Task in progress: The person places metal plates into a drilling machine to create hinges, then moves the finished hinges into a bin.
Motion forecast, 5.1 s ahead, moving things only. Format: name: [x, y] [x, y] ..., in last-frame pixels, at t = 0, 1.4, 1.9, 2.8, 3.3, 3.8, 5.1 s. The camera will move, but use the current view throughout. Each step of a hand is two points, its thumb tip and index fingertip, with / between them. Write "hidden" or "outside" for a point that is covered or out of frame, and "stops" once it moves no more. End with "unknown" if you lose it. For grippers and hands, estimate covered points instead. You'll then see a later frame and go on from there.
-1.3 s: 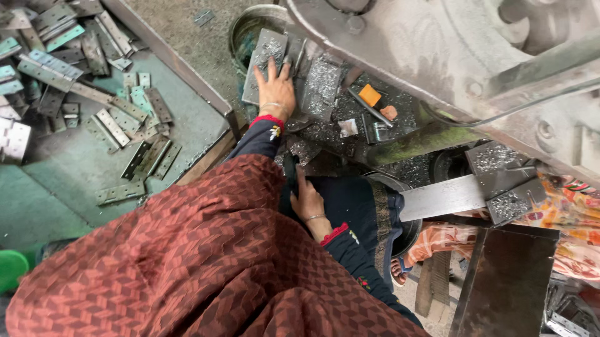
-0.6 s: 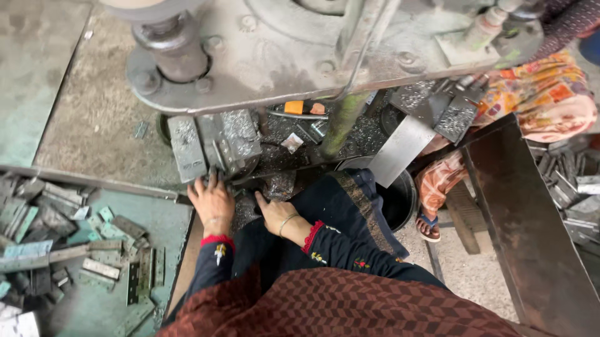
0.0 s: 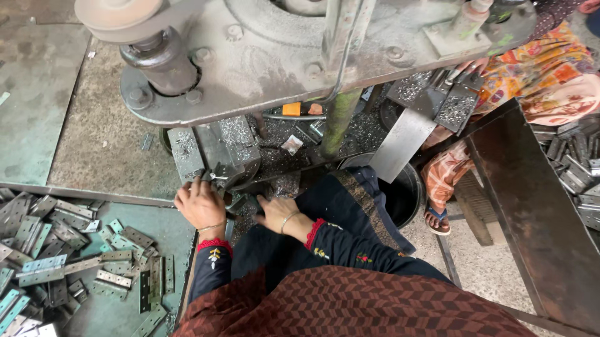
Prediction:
dark steel hinge: [216, 176] [214, 155] [213, 155] [211, 141] [200, 129] [201, 140] [201, 140]
dark olive steel hinge: [150, 286] [150, 286] [150, 286] [150, 286] [150, 286] [150, 286] [145, 250]
black wrapped lever handle: [253, 203] [250, 198] [264, 211] [266, 217] [265, 215] [273, 224] [271, 221]
left hand: [209, 188]/[206, 182] [229, 172]/[226, 173] [226, 171]/[224, 171] [222, 162]/[219, 159] [219, 152]/[214, 146] [159, 229]/[139, 217] [147, 254]/[123, 246]
right hand: [256, 219]/[261, 196] [251, 206]/[239, 170] [282, 230]/[274, 200] [284, 238]/[273, 204] [282, 235]/[273, 204] [295, 237]/[273, 216] [288, 229]/[269, 213]

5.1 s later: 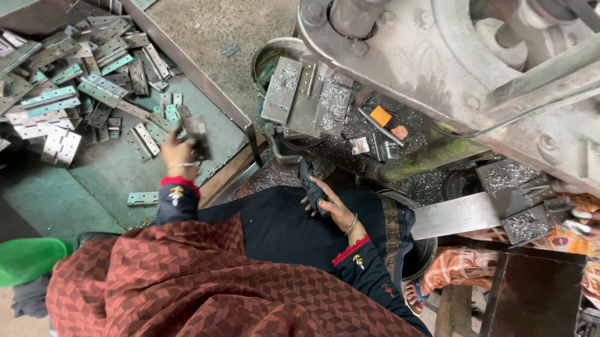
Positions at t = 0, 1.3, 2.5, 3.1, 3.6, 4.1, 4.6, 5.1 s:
dark olive steel hinge: [192, 136] [300, 107] [305, 92] [307, 87] [309, 84] [307, 78] [311, 73] [304, 102]
black wrapped lever handle: [311, 185] [305, 175] [305, 166] [305, 164] [304, 166] [304, 168] [303, 173] [304, 176]
left hand: [192, 139]/[179, 120] [298, 129]/[295, 126] [301, 117]/[298, 112] [300, 116]/[298, 105] [301, 110]/[299, 101] [303, 107]/[301, 100] [305, 99]/[301, 92] [297, 129]/[294, 125]
right hand: [321, 202]/[311, 178] [310, 202]/[313, 172] [312, 186]/[315, 159] [314, 184]/[317, 159] [309, 190]/[316, 161] [306, 193]/[313, 161] [306, 207]/[314, 171] [303, 190]/[312, 166]

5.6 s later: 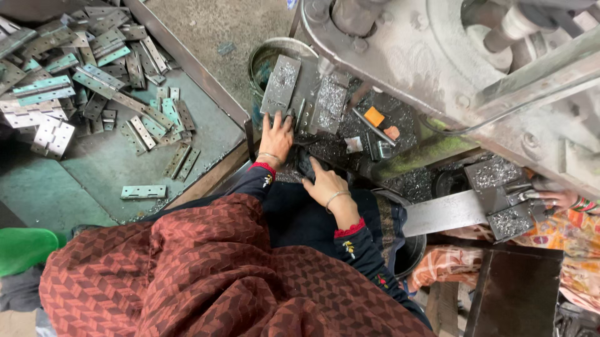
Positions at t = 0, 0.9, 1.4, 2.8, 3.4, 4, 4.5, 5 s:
dark olive steel hinge: [301, 113] [309, 116] [297, 116] [303, 91] [303, 91] [313, 99] [308, 93] [305, 93]
left hand: [289, 135]/[287, 127] [282, 112]/[279, 99] [294, 134]/[291, 124] [297, 113]/[294, 110] [296, 112]/[294, 109] [298, 122]/[298, 115] [300, 114]/[299, 106] [295, 119]/[295, 111]
right hand: [304, 181]/[313, 155] [323, 124]/[327, 118] [305, 147]/[305, 133] [303, 192]/[311, 163] [301, 194]/[310, 164] [308, 176]/[320, 149] [310, 183]/[316, 156] [306, 182]/[313, 155]

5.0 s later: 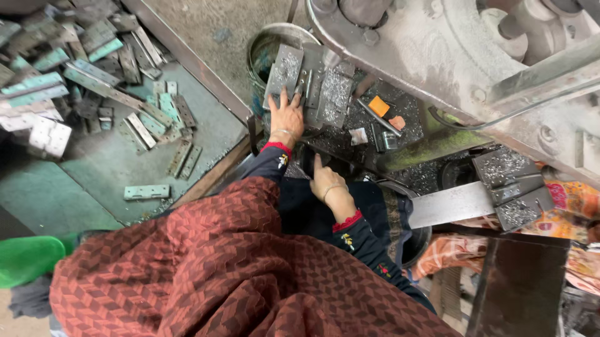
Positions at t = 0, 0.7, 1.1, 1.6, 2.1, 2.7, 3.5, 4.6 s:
dark olive steel hinge: [307, 86] [309, 97] [309, 97] [309, 97] [309, 97] [309, 97] [309, 90] [308, 68]
black wrapped lever handle: [307, 162] [312, 167] [317, 176] [315, 171] [312, 167] [309, 161] [307, 177] [303, 174]
left hand: [298, 114]/[297, 105] [313, 226]/[343, 193] [344, 266]/[369, 237] [334, 186]/[332, 167] [285, 130]/[283, 117] [302, 122]/[298, 111] [303, 119]/[298, 108] [305, 96]/[301, 87]
right hand: [313, 181]/[319, 152] [310, 209]/[317, 179] [308, 210]/[313, 180] [308, 191]/[315, 165] [316, 183]/[323, 155] [314, 179]/[320, 151] [307, 198]/[319, 169] [303, 196]/[314, 165]

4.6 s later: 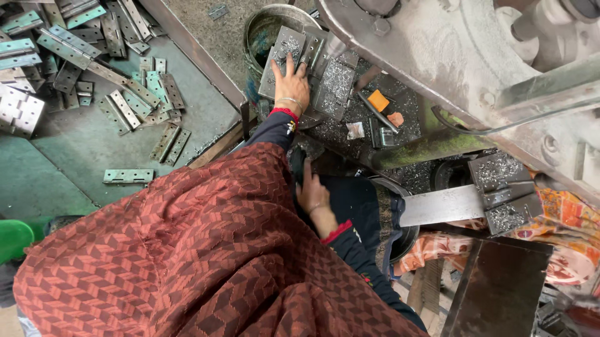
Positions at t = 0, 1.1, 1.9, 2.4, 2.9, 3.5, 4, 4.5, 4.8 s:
dark olive steel hinge: [313, 55] [317, 71] stops
greenish steel hinge: [128, 176] [128, 176] hidden hidden hidden hidden [124, 119] [288, 99] [303, 105]
black wrapped lever handle: [298, 166] [307, 179] [307, 185] [308, 184] [311, 185] [309, 179] [312, 179] [304, 178] [306, 178]
left hand: [306, 84]/[303, 75] [144, 160]/[136, 154] [145, 171]/[130, 153] unknown
right hand: [297, 187]/[310, 157] [319, 192]/[308, 165] [315, 196]/[305, 169] [316, 196]/[306, 170] [318, 195]/[308, 169] [320, 193]/[310, 167] [322, 190]/[309, 165] [315, 192]/[303, 165] [318, 193]/[306, 166]

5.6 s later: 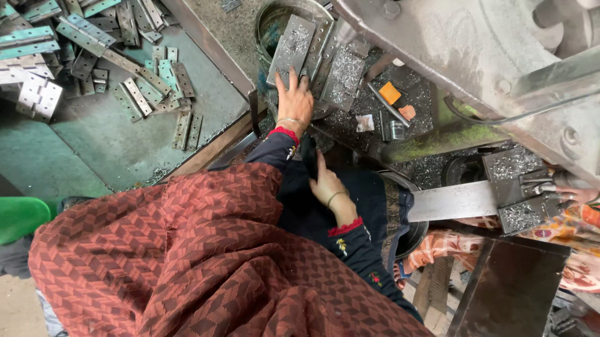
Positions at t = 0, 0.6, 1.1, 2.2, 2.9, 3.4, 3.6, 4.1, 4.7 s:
greenish steel hinge: [313, 71] [316, 64] [313, 69] [316, 72] [321, 64] [322, 60] [322, 60] [324, 52] [323, 56]
left hand: [308, 98]/[303, 93] [308, 94]/[305, 90] [307, 93]/[301, 91] [307, 100]/[304, 95] [310, 90]/[308, 84] [311, 91]/[308, 82] [311, 88]/[309, 78] [311, 78]/[309, 70] [311, 84]/[310, 73]
right hand: [310, 180]/[320, 147] [308, 171]/[326, 146] [306, 172]/[321, 158] [305, 178]/[322, 155] [311, 169]/[325, 145] [310, 175]/[325, 151] [313, 166]/[325, 143] [310, 166]/[323, 142] [307, 175]/[322, 148]

